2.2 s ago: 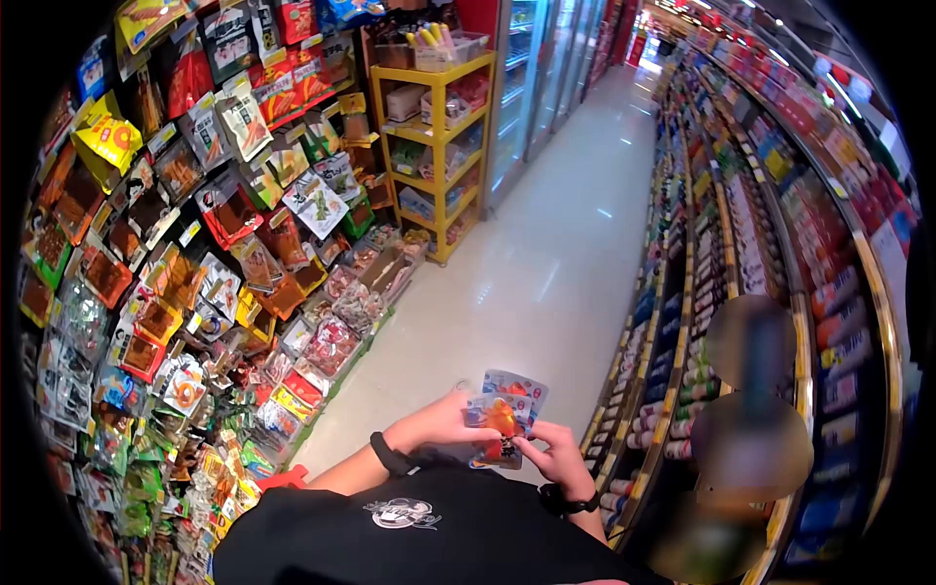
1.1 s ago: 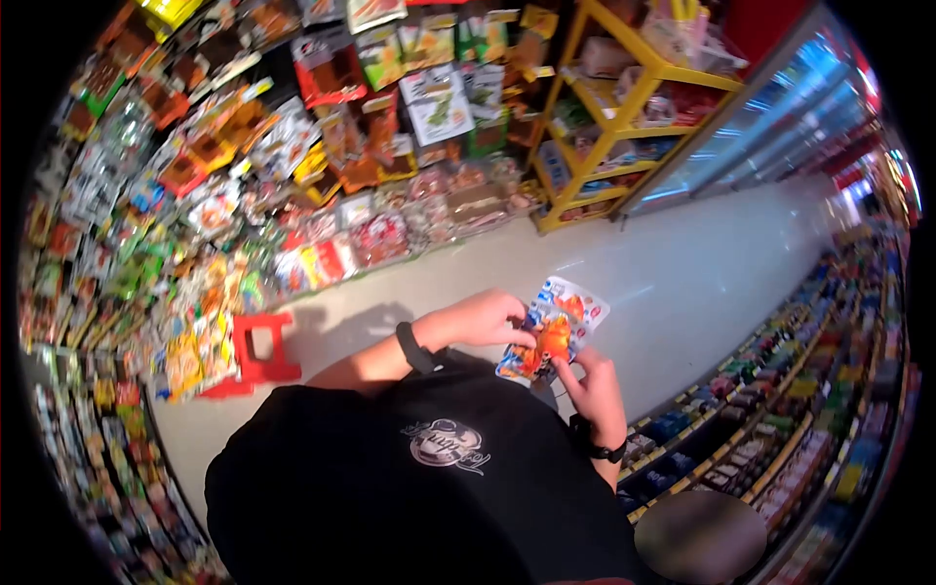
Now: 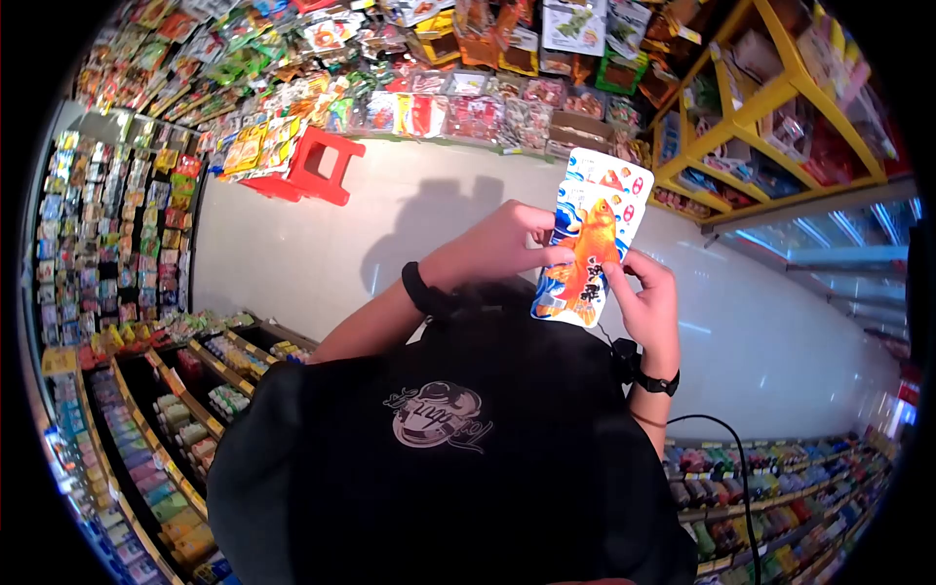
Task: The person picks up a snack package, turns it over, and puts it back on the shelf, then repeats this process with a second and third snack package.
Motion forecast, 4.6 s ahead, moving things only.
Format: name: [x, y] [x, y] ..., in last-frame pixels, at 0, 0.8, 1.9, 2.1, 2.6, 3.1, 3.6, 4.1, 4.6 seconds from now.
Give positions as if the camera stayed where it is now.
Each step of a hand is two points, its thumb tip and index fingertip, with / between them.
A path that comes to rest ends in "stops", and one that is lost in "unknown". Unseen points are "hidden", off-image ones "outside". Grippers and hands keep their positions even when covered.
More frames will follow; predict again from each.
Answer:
white and blue goldfish snack packets: [592, 241] [646, 274] [653, 292] [653, 295] [648, 292] [644, 287] [646, 268] [652, 250] [629, 251]
left hand: [570, 265]/[571, 242] [629, 275]/[627, 269] [630, 302]/[618, 290] [626, 305]/[613, 292] [625, 298]/[624, 285] [629, 249]/[630, 251] [630, 228]/[637, 227] [646, 216]/[646, 215] [609, 297]/[617, 269]
right hand: [609, 265]/[615, 270] [654, 300]/[646, 302] [682, 300]/[670, 294] [683, 298]/[672, 299] [678, 296]/[667, 299] [675, 291]/[662, 295] [650, 301]/[644, 295] [640, 296]/[631, 289] [638, 290]/[630, 291]

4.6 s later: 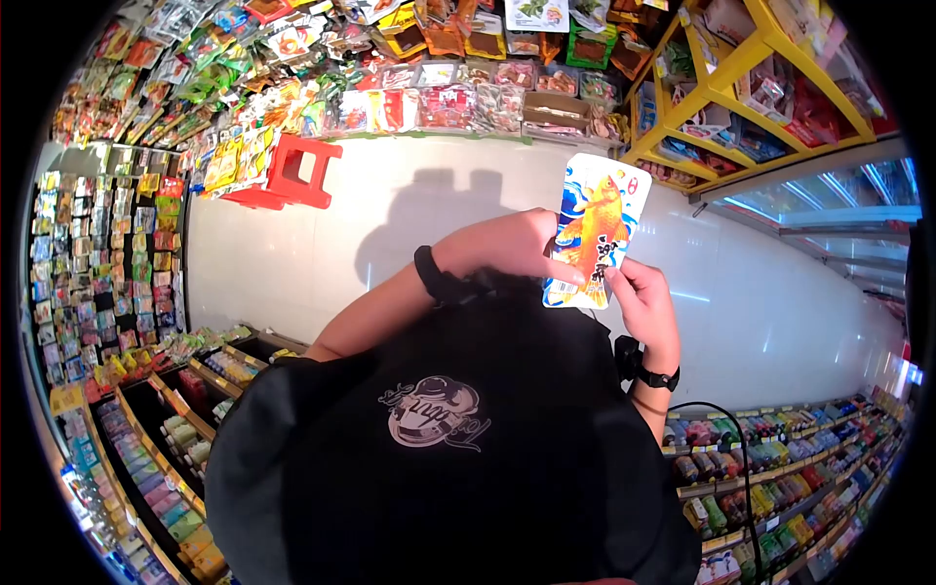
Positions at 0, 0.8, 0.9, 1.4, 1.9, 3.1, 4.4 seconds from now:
white and blue goldfish snack packets: [597, 231] [590, 222] [577, 219] [480, 194] [449, 169] [370, 146] [471, 142]
left hand: [577, 282]/[586, 251] [556, 268]/[553, 254] [545, 266]/[546, 253] [468, 236]/[480, 204] [441, 210]/[455, 184] [359, 181]/[368, 171] [446, 164]/[436, 169]
right hand: [610, 271]/[603, 273] [604, 262]/[597, 264] [591, 257]/[586, 260] [503, 222]/[509, 223] [465, 192]/[476, 194] [381, 158]/[400, 173] [500, 161]/[502, 166]

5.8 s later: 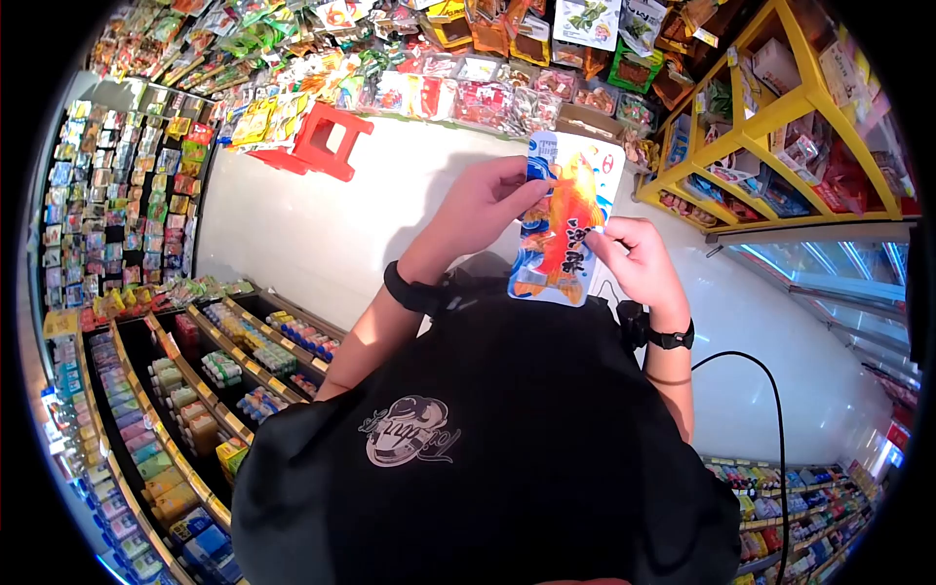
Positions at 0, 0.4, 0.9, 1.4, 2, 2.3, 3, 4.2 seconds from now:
white and blue goldfish snack packets: [566, 219] [576, 231] [573, 252] [550, 252] [521, 237] [472, 199] [287, 200] [328, 82]
left hand: [549, 189]/[556, 185] [542, 202]/[549, 191] [541, 212]/[546, 199] [527, 222]/[527, 204] [495, 207]/[497, 201] [469, 231]/[475, 210] [312, 215]/[313, 216] [334, 94]/[336, 94]
right hand: [592, 239]/[583, 236] [613, 225]/[604, 230] [606, 246]/[605, 237] [583, 238]/[579, 234] [556, 225]/[553, 229] [513, 190]/[510, 196] [328, 197]/[334, 196] [346, 93]/[348, 95]

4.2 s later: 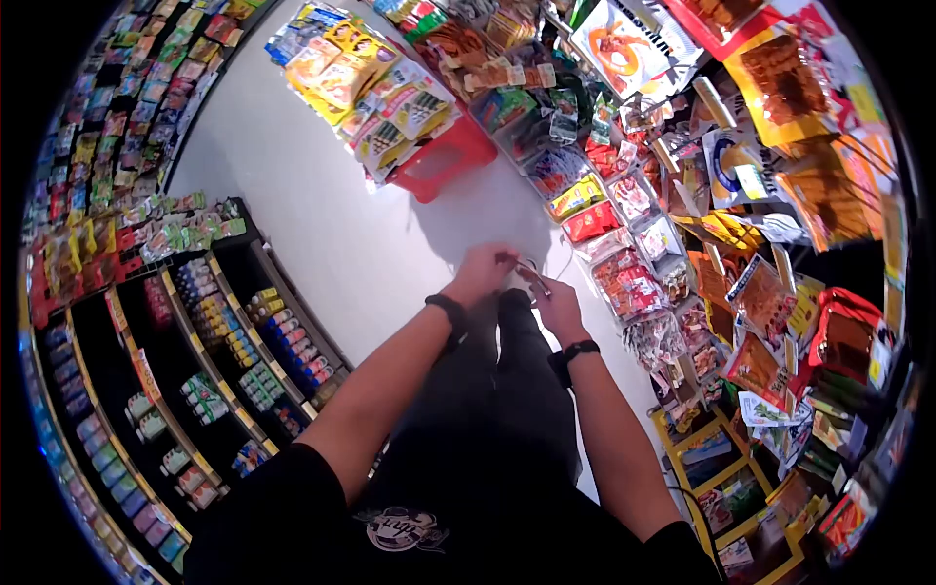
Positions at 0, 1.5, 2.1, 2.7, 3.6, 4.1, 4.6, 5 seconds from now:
white and blue goldfish snack packets: [529, 275] [542, 170] [551, 174] [545, 162] hidden hidden hidden hidden
left hand: [514, 261]/[516, 255] [539, 186]/[540, 175] [536, 186]/[545, 186] [452, 236]/[451, 238] [378, 413]/[378, 407] [309, 391]/[315, 390] [324, 398]/[327, 400] [267, 346]/[269, 346]
right hand: [534, 284]/[531, 277] [547, 183]/[549, 183] [537, 196]/[536, 198] [542, 288]/[540, 285] [499, 266]/[502, 269] [297, 266]/[307, 264] [320, 223]/[329, 220] [316, 161]/[322, 171]

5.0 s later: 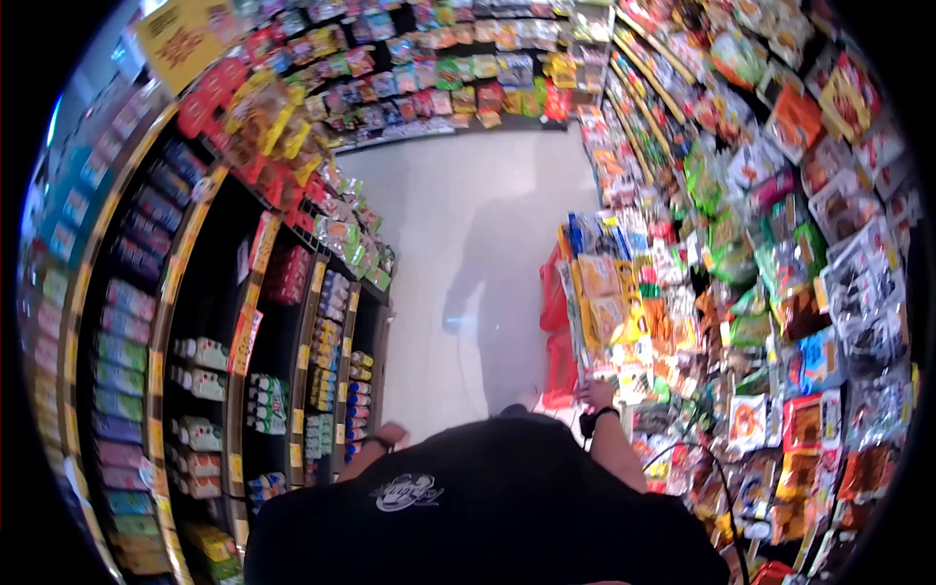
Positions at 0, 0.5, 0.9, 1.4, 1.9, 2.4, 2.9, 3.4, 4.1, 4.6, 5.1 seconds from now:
yellow-orange snack pouch: [604, 316] [604, 316] [604, 316] [607, 318] [597, 315] [543, 284] [468, 252] [402, 195] [416, 113] [441, 89] [475, 67]
left hand: [404, 443]/[400, 441] [532, 318]/[529, 321] [598, 308]/[601, 300] [600, 304]/[602, 292] [581, 290]/[583, 288] [534, 274]/[539, 266] [448, 244]/[453, 234] [383, 182]/[389, 179] [399, 108]/[403, 110] [424, 81]/[426, 84] [458, 56]/[462, 58]
right hand: [585, 378]/[578, 384] [614, 378]/[609, 379] [616, 344]/[615, 346] [613, 327]/[614, 337] [605, 337]/[606, 338] [575, 296]/[578, 292] [473, 239]/[473, 235] [397, 175]/[399, 175] [418, 92]/[418, 96] [451, 80]/[451, 83] [484, 62]/[485, 65]

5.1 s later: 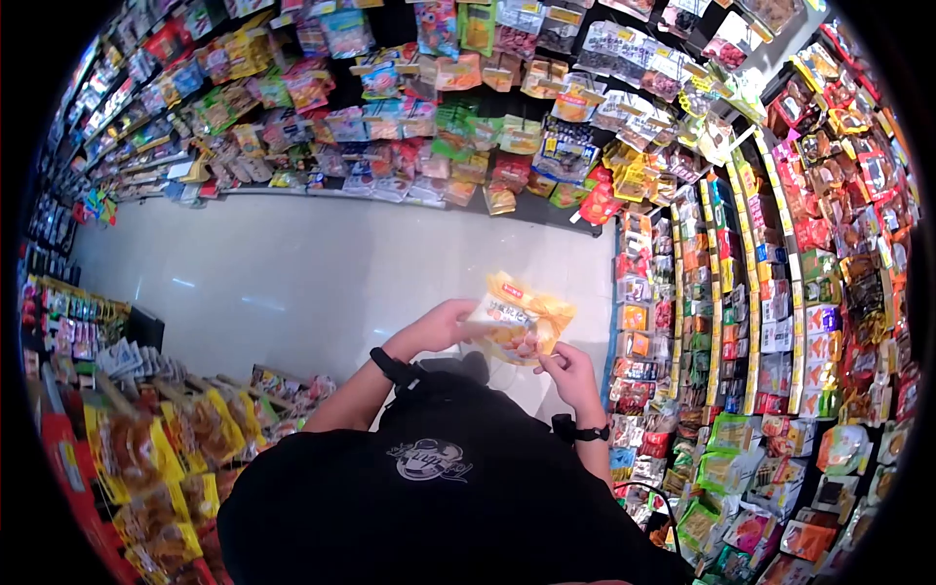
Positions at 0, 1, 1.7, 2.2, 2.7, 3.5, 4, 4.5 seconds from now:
yellow-orange snack pouch: [516, 320] [576, 175] [553, 146] [542, 121] [544, 111] [546, 108] [539, 107] [542, 96]
left hand: [488, 330]/[494, 319] [559, 170]/[553, 182] [532, 147]/[531, 152] [521, 120]/[522, 123] [523, 108]/[524, 112] [514, 107]/[514, 111] [516, 104]/[516, 105] [523, 91]/[523, 95]
right hand: [541, 358]/[540, 350] [603, 193]/[600, 193] [579, 160]/[574, 152] [565, 131]/[563, 127] [567, 115]/[565, 116] [566, 105]/[564, 105] [562, 114]/[561, 114] [563, 99]/[563, 101]

